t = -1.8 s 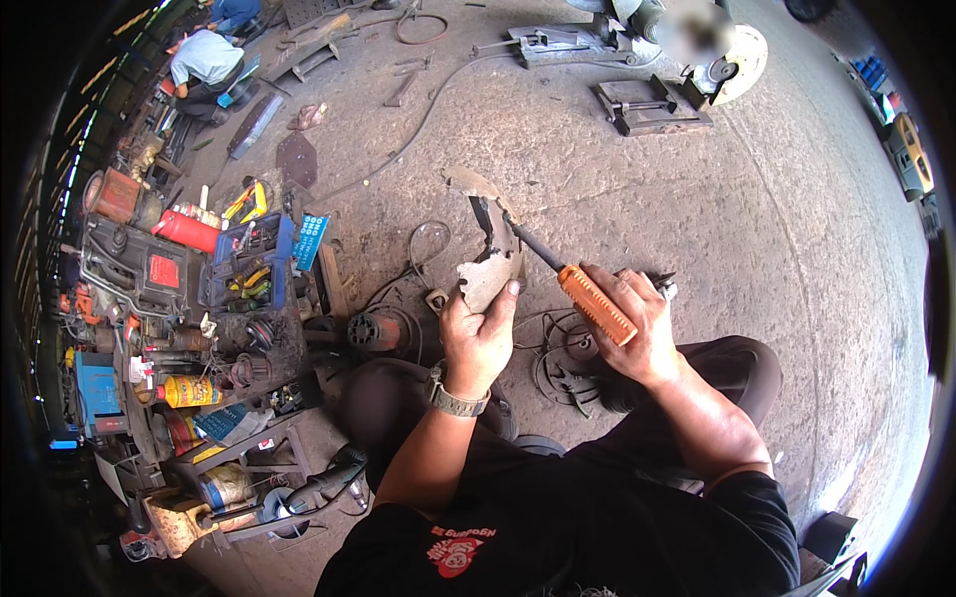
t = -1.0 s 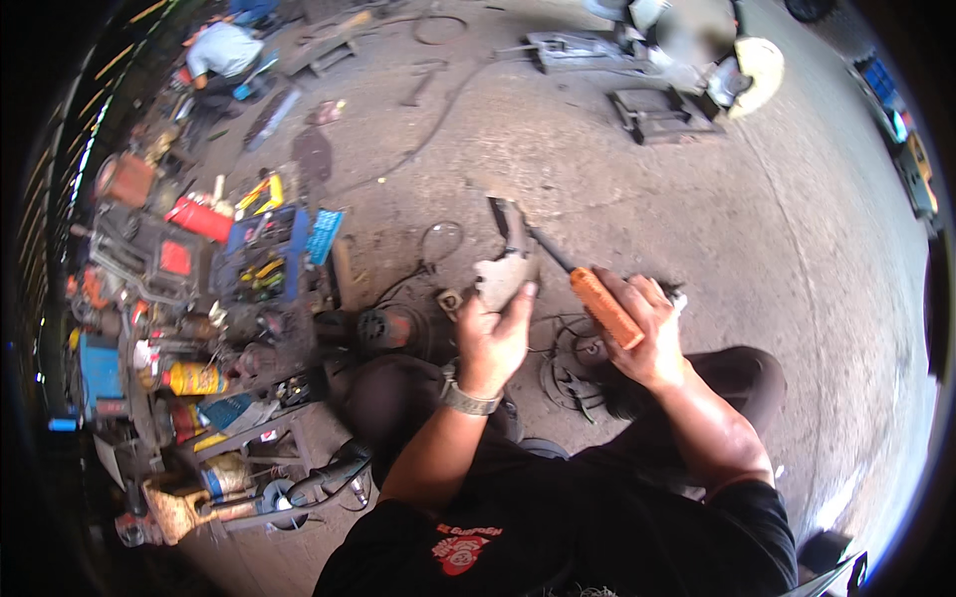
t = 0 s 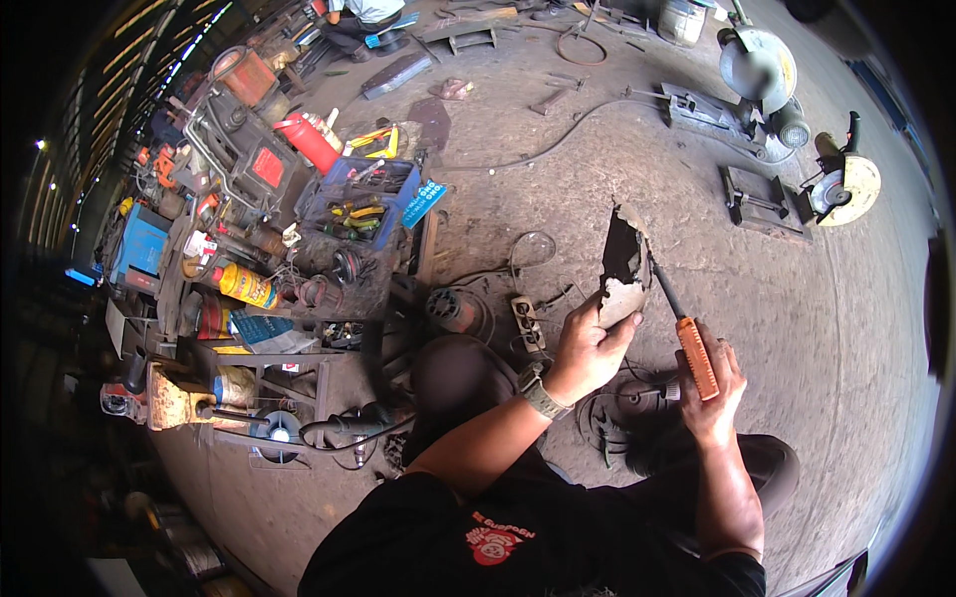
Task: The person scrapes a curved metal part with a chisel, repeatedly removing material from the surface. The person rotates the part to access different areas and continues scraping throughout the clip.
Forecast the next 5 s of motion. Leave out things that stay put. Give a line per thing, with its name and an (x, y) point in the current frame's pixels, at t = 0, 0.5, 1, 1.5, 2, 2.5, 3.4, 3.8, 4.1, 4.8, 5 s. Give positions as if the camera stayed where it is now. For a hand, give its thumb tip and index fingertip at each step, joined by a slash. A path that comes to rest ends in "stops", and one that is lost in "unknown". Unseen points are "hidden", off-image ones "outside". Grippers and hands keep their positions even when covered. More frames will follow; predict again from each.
orange pistol-grip tool with metal tip: (690, 337) (695, 338) (698, 337) (708, 340) (709, 341) (690, 347) (688, 344) (688, 342) (689, 345) (681, 344) (680, 343)

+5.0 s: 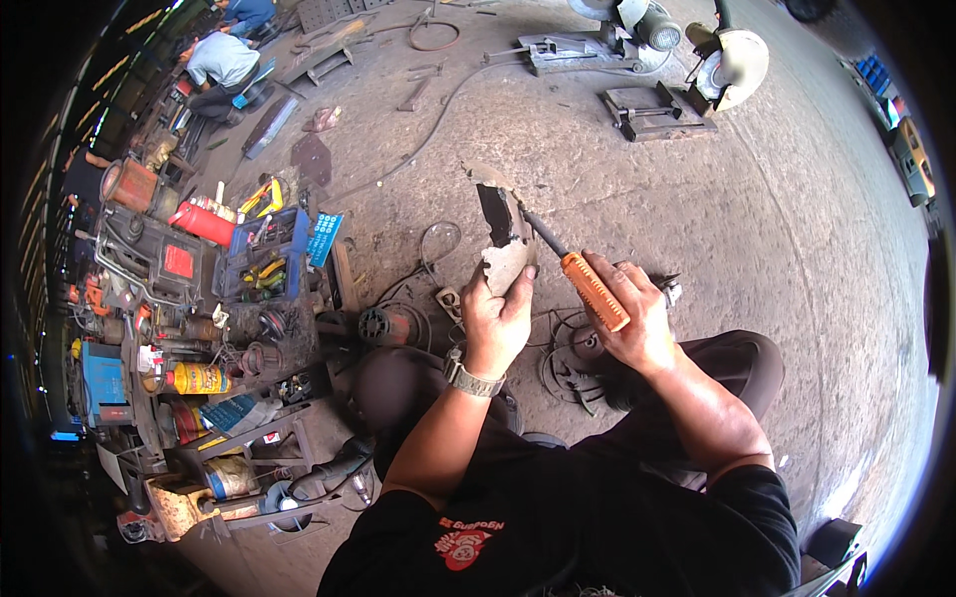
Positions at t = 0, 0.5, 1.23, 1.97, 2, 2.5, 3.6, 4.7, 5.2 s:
curved jagged grey part: (508, 230) (504, 231) (500, 230) (502, 230) (502, 230) (503, 230) (516, 237) (531, 256) (530, 259)
orange pistol-grip tool with metal tip: (583, 276) (580, 275) (580, 278) (579, 278) (579, 278) (583, 276) (636, 227) (645, 236) (645, 239)
right hand: (592, 304)/(591, 251) (591, 303)/(590, 251) (590, 307)/(588, 253) (586, 311)/(586, 254) (586, 311)/(586, 254) (590, 303)/(590, 252) (650, 228)/(639, 243) (658, 234)/(655, 247) (659, 238)/(656, 251)

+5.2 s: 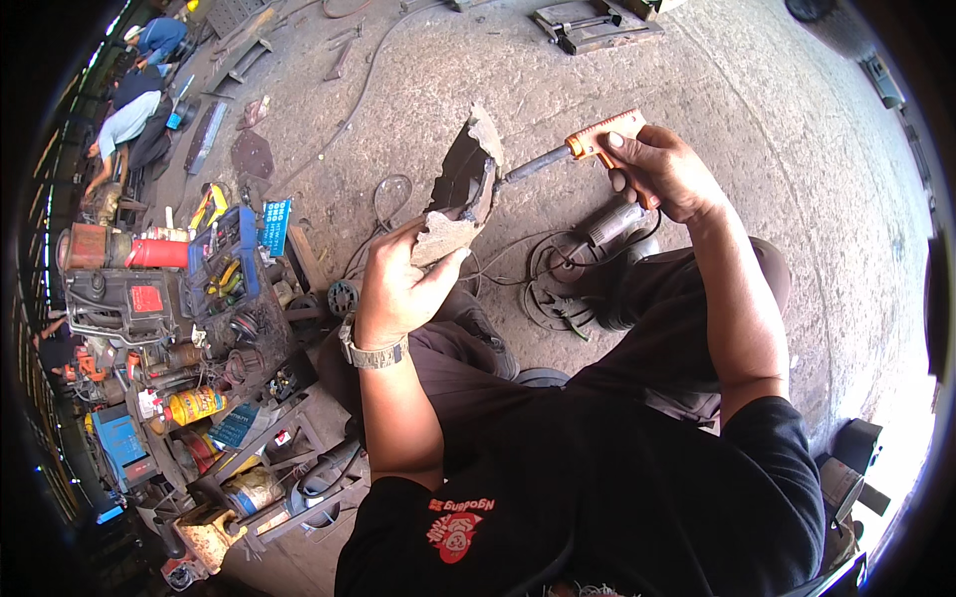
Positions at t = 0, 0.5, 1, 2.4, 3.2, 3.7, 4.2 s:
curved jagged grey part: (463, 187) (466, 185) (465, 181) (442, 162) stops
left hand: (457, 253)/(460, 227) (459, 252)/(461, 228) (460, 246)/(460, 219) (472, 230)/(466, 203) (461, 226)/(458, 200) stops

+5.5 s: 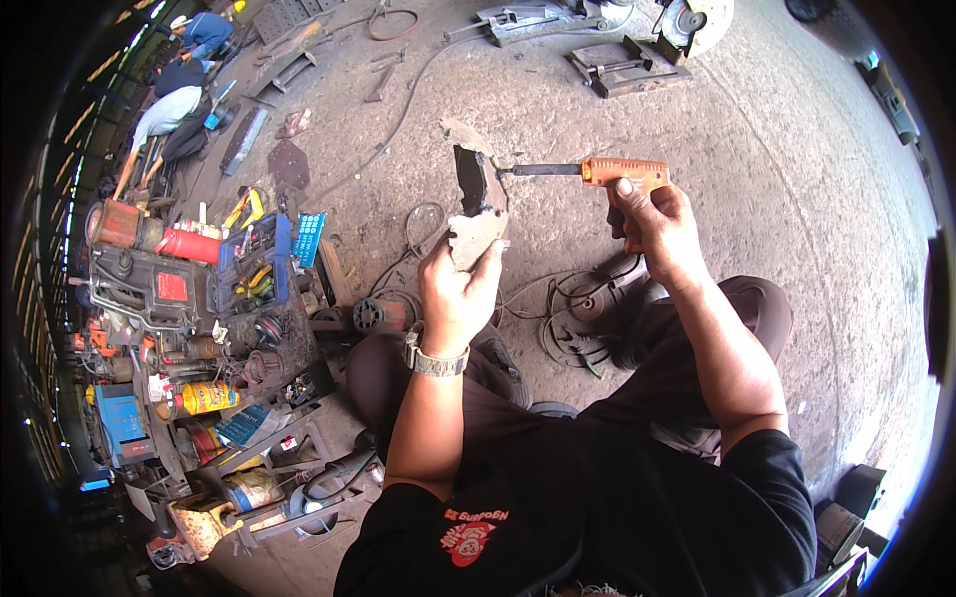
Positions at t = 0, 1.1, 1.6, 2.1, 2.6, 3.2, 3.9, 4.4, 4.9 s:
curved jagged grey part: (481, 196) (480, 196) (473, 202) (463, 192) (455, 195) (461, 197) (460, 197) stops
orange pistol-grip tool with metal tip: (606, 172) (600, 179) (593, 188) (595, 201) (583, 222) (573, 223) (564, 226) stops
right hand: (620, 181)/(614, 194) (609, 197)/(610, 185) (601, 210)/(607, 201) (599, 227)/(604, 209) (584, 250)/(593, 222) (574, 253)/(585, 219) (567, 256)/(576, 218) stops

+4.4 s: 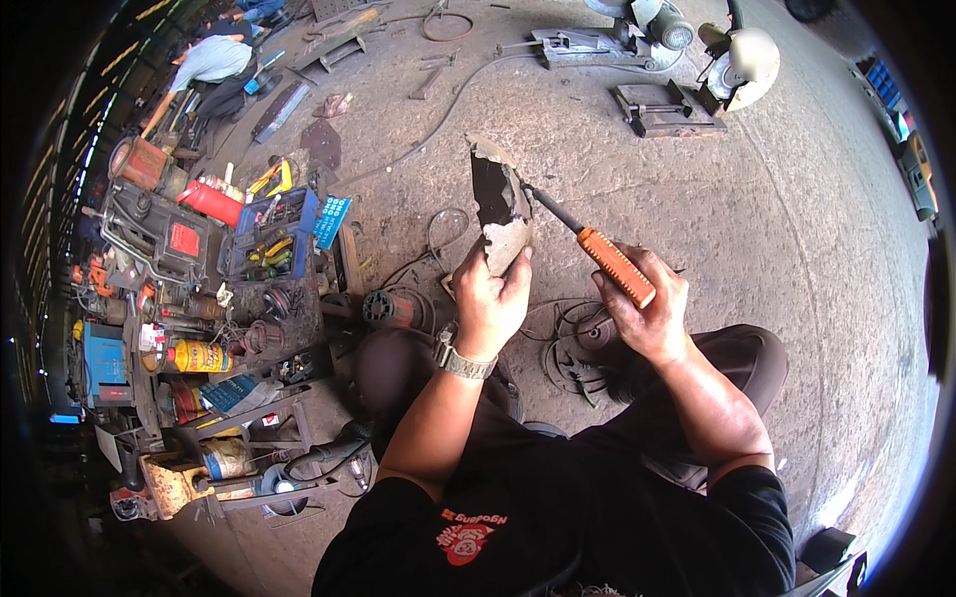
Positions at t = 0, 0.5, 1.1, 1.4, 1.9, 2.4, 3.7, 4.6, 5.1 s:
curved jagged grey part: (503, 204) (501, 203) (505, 206) (509, 224) (505, 226) (505, 227) (515, 210) (535, 241) (540, 239)
orange pistol-grip tool with metal tip: (602, 252) (596, 251) (598, 248) (585, 257) (581, 257) (582, 259) (667, 172) (643, 172) (634, 177)
left hand: (523, 253)/(516, 235) (522, 255)/(518, 236) (524, 254)/(519, 238) (525, 251)/(518, 235) (518, 250)/(513, 230) (517, 250)/(513, 234) (531, 253)/(530, 235) (534, 273)/(533, 254) (533, 273)/(538, 256)
right hand: (598, 283)/(613, 248) (594, 282)/(607, 246) (593, 278)/(611, 243) (588, 293)/(599, 248) (586, 287)/(597, 248) (591, 295)/(596, 249) (677, 188)/(683, 167) (659, 165)/(654, 171) (650, 170)/(646, 177)

